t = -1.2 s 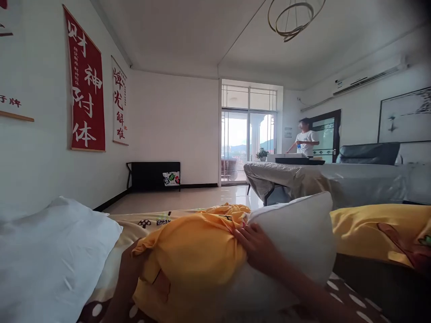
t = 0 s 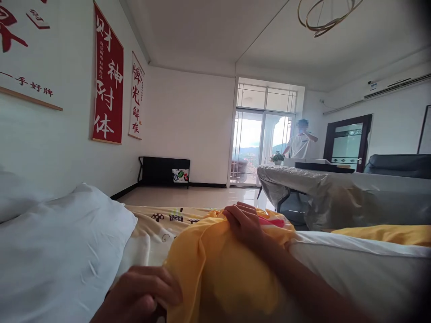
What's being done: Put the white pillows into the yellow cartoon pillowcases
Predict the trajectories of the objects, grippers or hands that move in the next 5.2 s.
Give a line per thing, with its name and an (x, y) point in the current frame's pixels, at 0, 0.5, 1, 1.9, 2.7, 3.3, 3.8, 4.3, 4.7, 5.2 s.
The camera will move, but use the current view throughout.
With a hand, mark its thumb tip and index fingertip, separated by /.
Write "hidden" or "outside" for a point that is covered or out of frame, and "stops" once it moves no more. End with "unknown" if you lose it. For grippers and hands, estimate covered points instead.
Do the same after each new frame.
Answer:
yellow cartoon pillowcase: (226, 274) (231, 271) (224, 278) (225, 268) (220, 284) (225, 310) (212, 286) (214, 286) (207, 290) (214, 298)
white pillow: (350, 274) (349, 272) (341, 271) (346, 272) (340, 279) (346, 276) (340, 275) (338, 279) (333, 279) (321, 276)
left hand: (151, 271)/(166, 271) (194, 255)/(190, 264) (173, 266)/(169, 278) (185, 248)/(177, 221) (180, 262)/(186, 248) outside (160, 247)/(164, 244) (186, 254)/(183, 264) (164, 261)/(155, 281) unknown
right hand: (225, 211)/(226, 219) (217, 208)/(227, 214) (202, 227)/(223, 233) (203, 221)/(200, 217) (201, 231)/(199, 242) (199, 296)/(192, 307) (199, 236)/(203, 246) (205, 230)/(201, 236) (190, 232)/(188, 240) (178, 258)/(180, 265)

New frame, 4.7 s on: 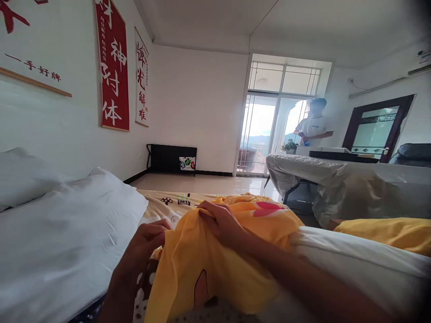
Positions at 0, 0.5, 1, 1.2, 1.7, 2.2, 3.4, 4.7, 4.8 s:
yellow cartoon pillowcase: (215, 265) (222, 272) (219, 270) (223, 271) (228, 241) (241, 254) (241, 239) (245, 260) (241, 254)
white pillow: (350, 265) (338, 261) (336, 259) (336, 258) (332, 257) (335, 254) (346, 255) (359, 267) (360, 268)
right hand: (199, 213)/(197, 221) (188, 236)/(190, 242) (189, 234)/(197, 241) (192, 235)/(190, 238) (213, 191)/(223, 199) (204, 216)/(206, 223) (230, 192)/(235, 200) (211, 197)/(210, 206) (216, 197)/(214, 204)

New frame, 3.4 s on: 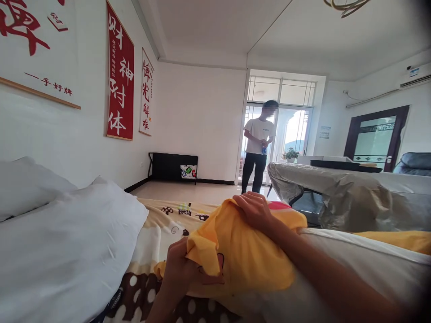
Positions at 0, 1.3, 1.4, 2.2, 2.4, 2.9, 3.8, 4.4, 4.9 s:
yellow cartoon pillowcase: (242, 251) (247, 273) (243, 266) (240, 263) (237, 264) (238, 264) (248, 300) (263, 253) (237, 271)
white pillow: (350, 269) (363, 281) (364, 282) (363, 280) (365, 281) (367, 283) (369, 290) (375, 286) (361, 282)
left hand: (196, 253)/(191, 261) (202, 261)/(205, 254) (200, 249)/(199, 253) (166, 254)/(177, 247) (186, 259)/(191, 239) (195, 242)/(191, 252) (199, 243)/(202, 249) (208, 239)/(205, 242) (209, 249)/(207, 247)
right hand: (231, 201)/(236, 209) (212, 207)/(211, 215) (217, 207)/(215, 214) (212, 224)/(209, 225) (211, 223)/(210, 225) (209, 218)/(222, 229) (209, 271)/(211, 267) (216, 226)/(211, 231) (217, 216)/(213, 223)

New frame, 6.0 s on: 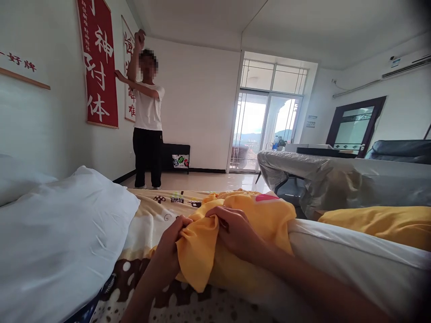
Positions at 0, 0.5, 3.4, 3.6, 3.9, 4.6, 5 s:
yellow cartoon pillowcase: (226, 256) (240, 243) (213, 260) (213, 253) (213, 248) (215, 253) (210, 253)
white pillow: (343, 257) (357, 257) (331, 256) (330, 255) (330, 254) (333, 256) (342, 255)
left hand: (196, 240)/(193, 235) (189, 240)/(189, 215) (172, 224)/(172, 237) (175, 224)/(173, 222) (162, 229)/(162, 234) (171, 234)/(166, 237) unknown
right hand: (216, 224)/(208, 225) (220, 201)/(215, 206) (189, 241)/(204, 237) (186, 228)/(200, 225) (183, 213)/(197, 216) (177, 217)/(185, 224) (196, 207)/(206, 215)

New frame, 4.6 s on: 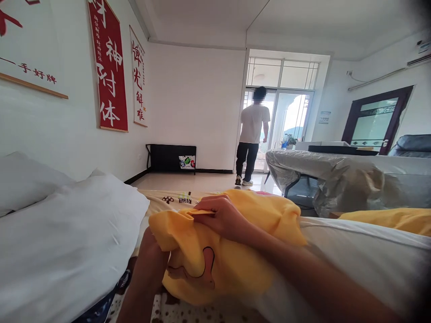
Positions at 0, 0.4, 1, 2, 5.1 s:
yellow cartoon pillowcase: (226, 251) (221, 250) (227, 262) (226, 250) (177, 147)
white pillow: (350, 256) (361, 256) (359, 260) (354, 256) (371, 228)
right hand: (188, 215)/(195, 222) (206, 206)/(216, 214) (185, 221)/(191, 214) (189, 226)/(193, 217) (384, 150)/(370, 150)

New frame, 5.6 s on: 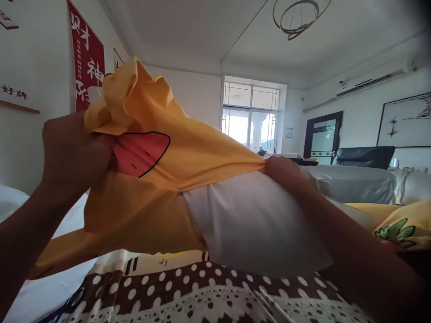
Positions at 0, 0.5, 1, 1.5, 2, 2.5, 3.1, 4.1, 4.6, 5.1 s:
yellow cartoon pillowcase: (148, 166) (139, 260) (138, 264) (127, 258) (139, 244) (151, 253) (127, 254) (116, 276) (116, 279) (137, 264)
white pillow: (256, 220) (249, 281) (230, 244) (217, 246) (213, 223) (218, 241) (207, 254) (229, 281) (229, 285) (250, 269)
left hand: (111, 133)/(102, 147) (127, 201)/(127, 204) (169, 232)/(175, 231) (190, 256)/(192, 257) (205, 247)/(199, 255) (191, 223)/(182, 230) (193, 258)/(180, 273) (177, 229)/(182, 226) (200, 229)/(199, 229) (208, 253)/(209, 252)
right hand: (257, 172)/(259, 170) (234, 211)/(225, 195) (196, 255)/(186, 238) (222, 269)/(205, 261) (192, 219)/(185, 219) (208, 268)/(204, 270) (220, 322)/outside (187, 268)/(179, 252) (183, 253)/(179, 251) (215, 255)/(211, 250)

